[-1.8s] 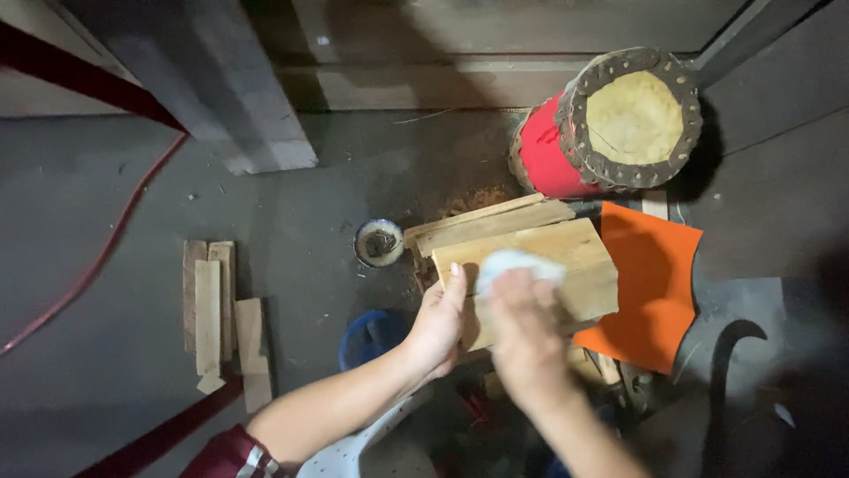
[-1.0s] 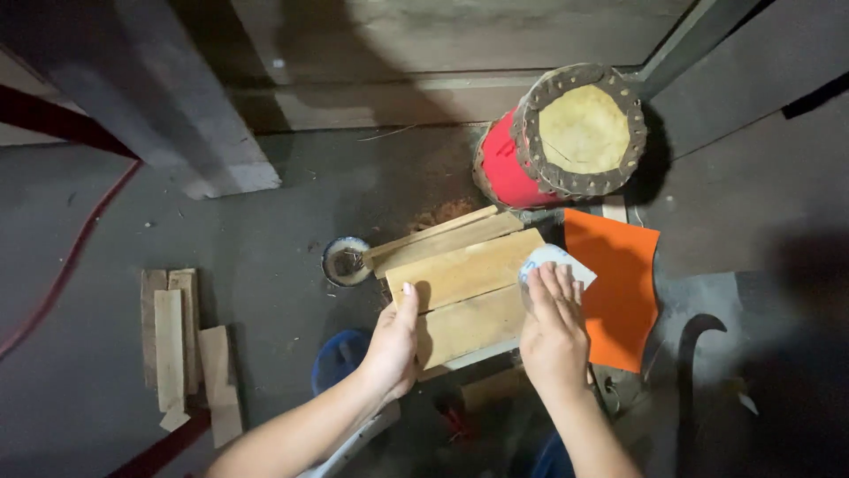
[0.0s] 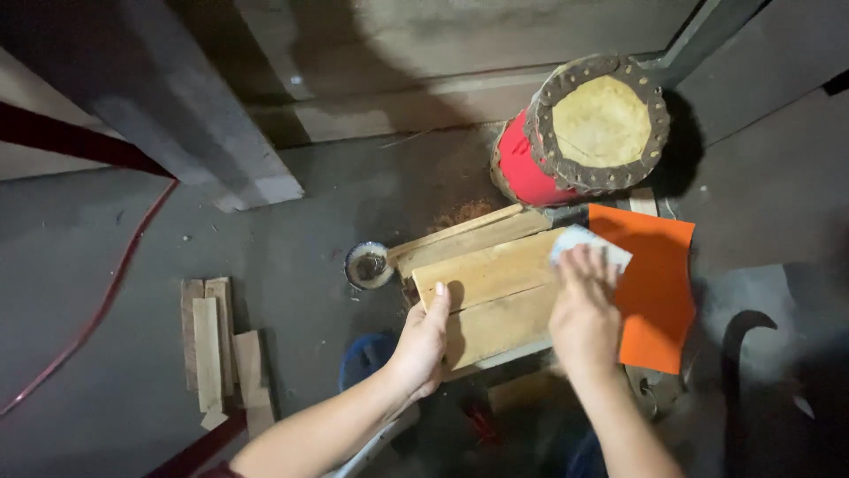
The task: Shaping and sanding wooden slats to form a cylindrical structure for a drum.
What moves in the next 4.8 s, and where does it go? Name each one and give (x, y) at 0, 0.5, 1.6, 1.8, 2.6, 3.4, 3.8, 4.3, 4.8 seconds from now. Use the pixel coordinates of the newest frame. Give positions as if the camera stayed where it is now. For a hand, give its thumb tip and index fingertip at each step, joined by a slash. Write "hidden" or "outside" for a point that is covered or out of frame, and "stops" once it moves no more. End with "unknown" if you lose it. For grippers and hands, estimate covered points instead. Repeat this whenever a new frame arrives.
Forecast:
wooden slat drum shell: (488, 289) (499, 281) (491, 282) (492, 279) (491, 288) (479, 291) (471, 294) (483, 257) (474, 272)
sandpaper piece: (590, 254) (497, 297) (493, 284) (477, 295) (517, 276) (579, 247) (567, 288) (625, 296) (623, 283)
left hand: (441, 283)/(470, 281) (446, 287)/(472, 286) (409, 276)/(462, 269) (412, 275)/(476, 288) (427, 284)/(464, 280) (427, 284)/(469, 284) (426, 292)/(453, 276) (430, 309)/(455, 278) (421, 304)/(448, 276)
right hand: (571, 283)/(564, 255) (472, 340)/(462, 315) (488, 323)/(473, 295) (461, 338)/(447, 311) (513, 315)/(498, 286) (561, 280)/(552, 249) (599, 284)/(586, 263) (669, 283)/(654, 275) (671, 280)/(665, 222)

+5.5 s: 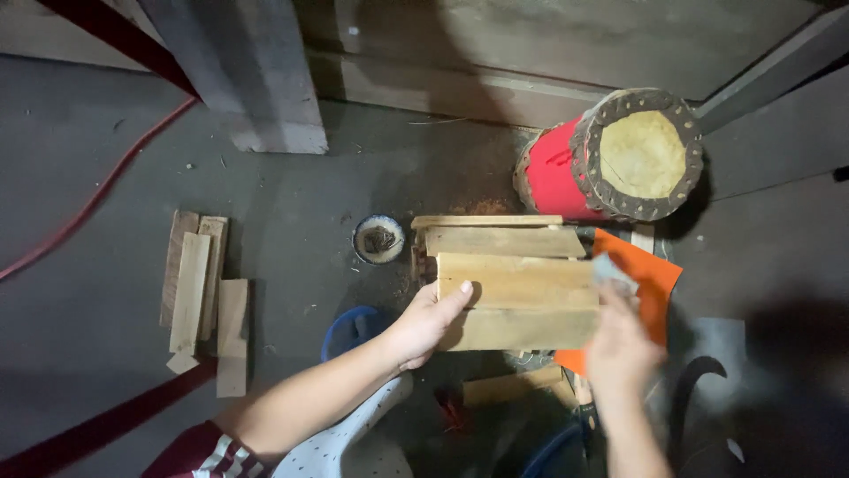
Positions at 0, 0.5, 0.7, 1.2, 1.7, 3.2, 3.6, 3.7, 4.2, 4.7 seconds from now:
sandpaper piece: (614, 276) (624, 332) (600, 332) (608, 327) (649, 404) (599, 314) (581, 261) (494, 301) (584, 264) (661, 293)
left hand: (468, 287)/(486, 277) (478, 320)/(496, 302) (473, 322)/(489, 304) (418, 236)/(441, 241) (404, 202)/(456, 230) (438, 246)/(476, 252) (449, 247)/(469, 261) (448, 249)/(478, 271) (442, 253)/(472, 258) (467, 276)/(479, 291)
right hand: (610, 316)/(609, 287) (638, 318)/(638, 303) (612, 321)/(610, 312) (620, 321)/(622, 310) (683, 369)/(683, 350) (610, 304)/(606, 270) (550, 296)/(548, 277) (449, 332)/(450, 314) (553, 290)/(553, 266) (695, 299)/(685, 281)

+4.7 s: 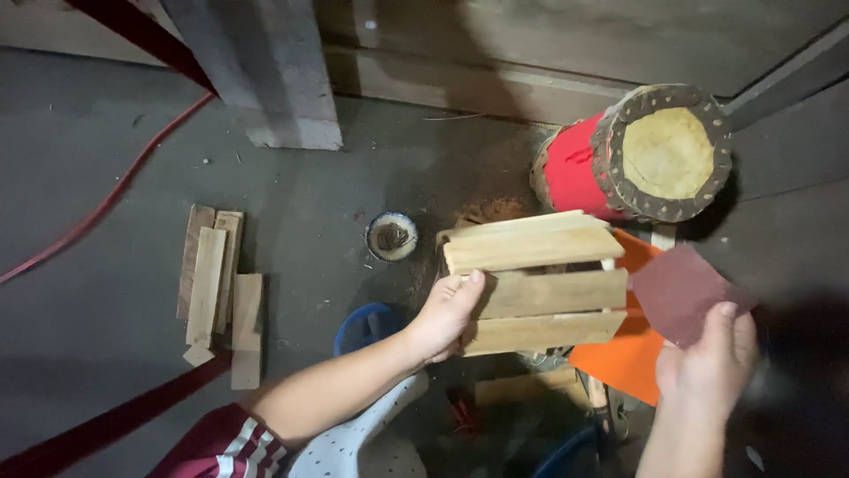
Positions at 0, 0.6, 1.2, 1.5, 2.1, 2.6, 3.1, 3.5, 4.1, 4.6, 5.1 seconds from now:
wooden slat drum shell: (533, 281) (530, 274) (533, 272) (529, 271) (531, 264) (527, 270) (534, 272) (536, 275) stops
sandpaper piece: (686, 295) (637, 295) (649, 297) (632, 264) (514, 284) (599, 307) (642, 212) (615, 221) (687, 249) (622, 356) (604, 353)
left hand: (482, 273)/(494, 289) (411, 256)/(469, 265) (476, 257)/(482, 257) (474, 257)/(471, 263) (470, 256)/(472, 261) (433, 242)/(467, 255) (406, 225)/(442, 229) (429, 217)/(447, 213) (442, 226)/(455, 238) (459, 234)/(478, 252) (462, 248)/(456, 260)
right hand: (723, 302)/(711, 283) (662, 288)/(654, 285) (668, 303)/(654, 323) (611, 303)/(613, 280) (483, 309)/(481, 296) (636, 307)/(625, 318) (696, 205)/(669, 188) (663, 213)/(635, 200) (754, 257)/(691, 217) (617, 317)/(607, 322) (601, 308)/(585, 300)

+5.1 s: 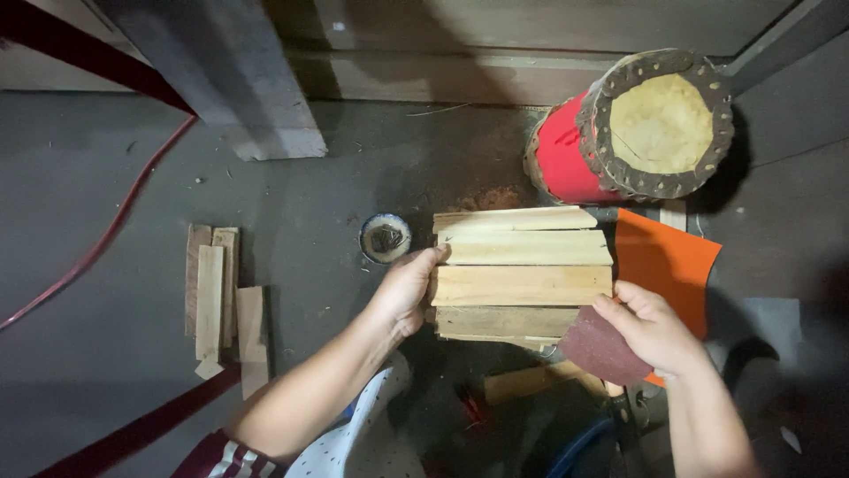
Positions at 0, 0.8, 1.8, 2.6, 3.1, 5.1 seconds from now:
wooden slat drum shell: (523, 275) (529, 252) (527, 264) (530, 262) (492, 259) (474, 269)
sandpaper piece: (604, 347) (624, 357) (516, 306) (623, 304) (580, 324) (588, 342)
curved sickle knife: (738, 356) (738, 356) (738, 356) (738, 356) (738, 356) (780, 343)
left hand: (446, 249)/(441, 262) (461, 271)/(450, 295) (463, 293)/(469, 313) (488, 345)/(472, 338) (500, 352)/(464, 343) (507, 315)/(498, 298)
right hand: (597, 300)/(581, 291) (631, 320)/(621, 309) (534, 336)/(536, 335) (670, 302)/(646, 280) (598, 307)/(571, 284) (752, 426)/(763, 409)

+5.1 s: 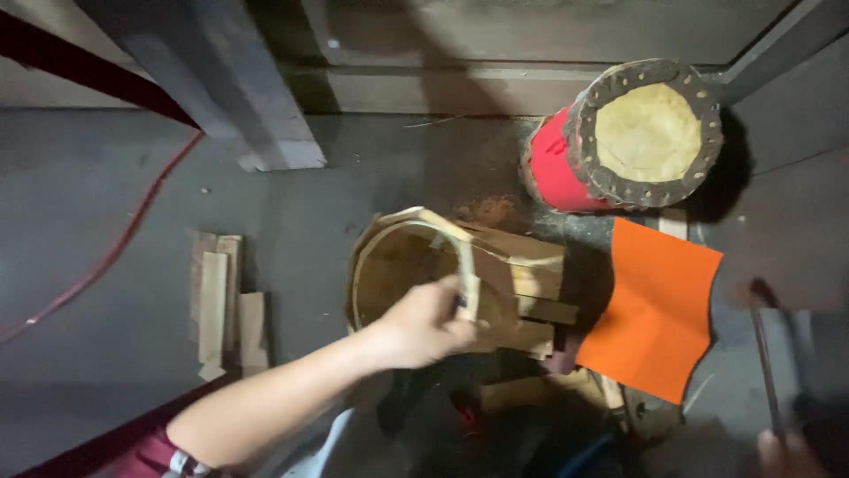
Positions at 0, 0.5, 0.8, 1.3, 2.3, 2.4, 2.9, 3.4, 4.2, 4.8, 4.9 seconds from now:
wooden slat drum shell: (451, 281) (426, 281) (430, 278) (454, 288) (434, 288) (439, 286) (446, 298) (444, 290) (446, 289) (449, 298) (450, 297)
curved sickle knife: (765, 358) (419, 302) (432, 285) (425, 298) (521, 265) (436, 301) (496, 278) (500, 278) (486, 294) (550, 287) (554, 275)
left hand: (481, 327)/(475, 309) (403, 320)/(397, 287) (394, 322)/(387, 280) (415, 320)/(412, 282) (407, 332)/(405, 282) (407, 331)/(407, 285) (407, 336)/(407, 290) (411, 334)/(407, 291) (410, 338)/(406, 295) (401, 342)/(405, 294) (404, 342)/(409, 294)
right hand: (748, 445)/(758, 428) (513, 400)/(509, 358) (525, 382)/(527, 350) (528, 385)/(527, 357) (557, 380)/(568, 355) (524, 404)/(531, 372) (558, 380)/(565, 353) (549, 386)/(557, 369) (540, 400)/(546, 377) (579, 384)/(587, 361) (575, 389)/(583, 370)

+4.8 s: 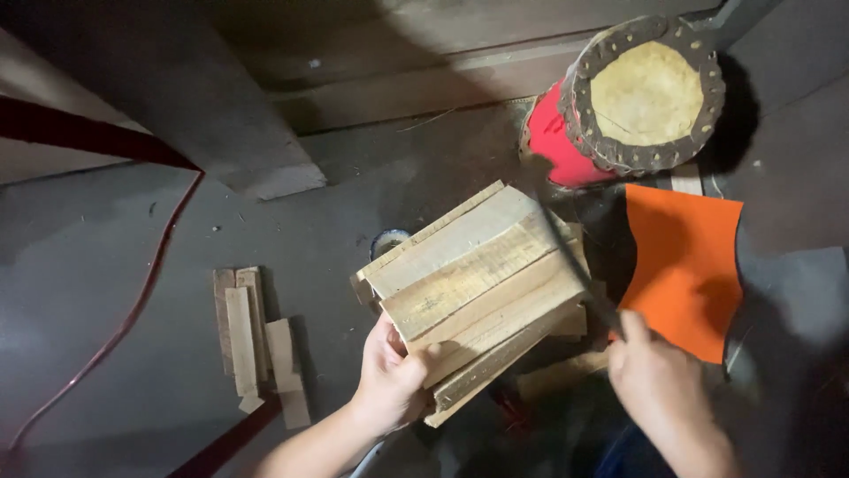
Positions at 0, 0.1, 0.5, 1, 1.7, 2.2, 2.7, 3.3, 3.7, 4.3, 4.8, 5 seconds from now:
wooden slat drum shell: (475, 292) (475, 291) (476, 289) (474, 288) (470, 290) (465, 289) (461, 293) (458, 288) (468, 289) (466, 278) (468, 294) (458, 294)
curved sickle knife: (573, 263) (575, 250) (548, 262) (433, 332) (457, 318) (473, 304) (539, 274) (573, 258) (495, 287) (416, 323) (477, 300) (483, 294)
left hand: (435, 344)/(430, 295) (438, 343)/(434, 294) (444, 340)/(441, 305) (431, 325)/(456, 304) (429, 318)/(448, 284) (429, 318)/(445, 279) (431, 322)/(444, 285) (414, 322)/(426, 283) (412, 317)/(427, 283) (411, 308)/(433, 301) (421, 318)/(430, 294) (421, 320)/(435, 289)
right hand: (618, 356)/(622, 331) (615, 360)/(620, 340) (605, 366)/(610, 337) (538, 417)/(537, 377) (552, 396)/(554, 375) (553, 393)/(557, 368) (588, 361)/(594, 342) (600, 352)/(613, 334) (573, 369)/(579, 343) (516, 401)/(514, 373) (561, 377)/(562, 349) (576, 366)/(576, 337)

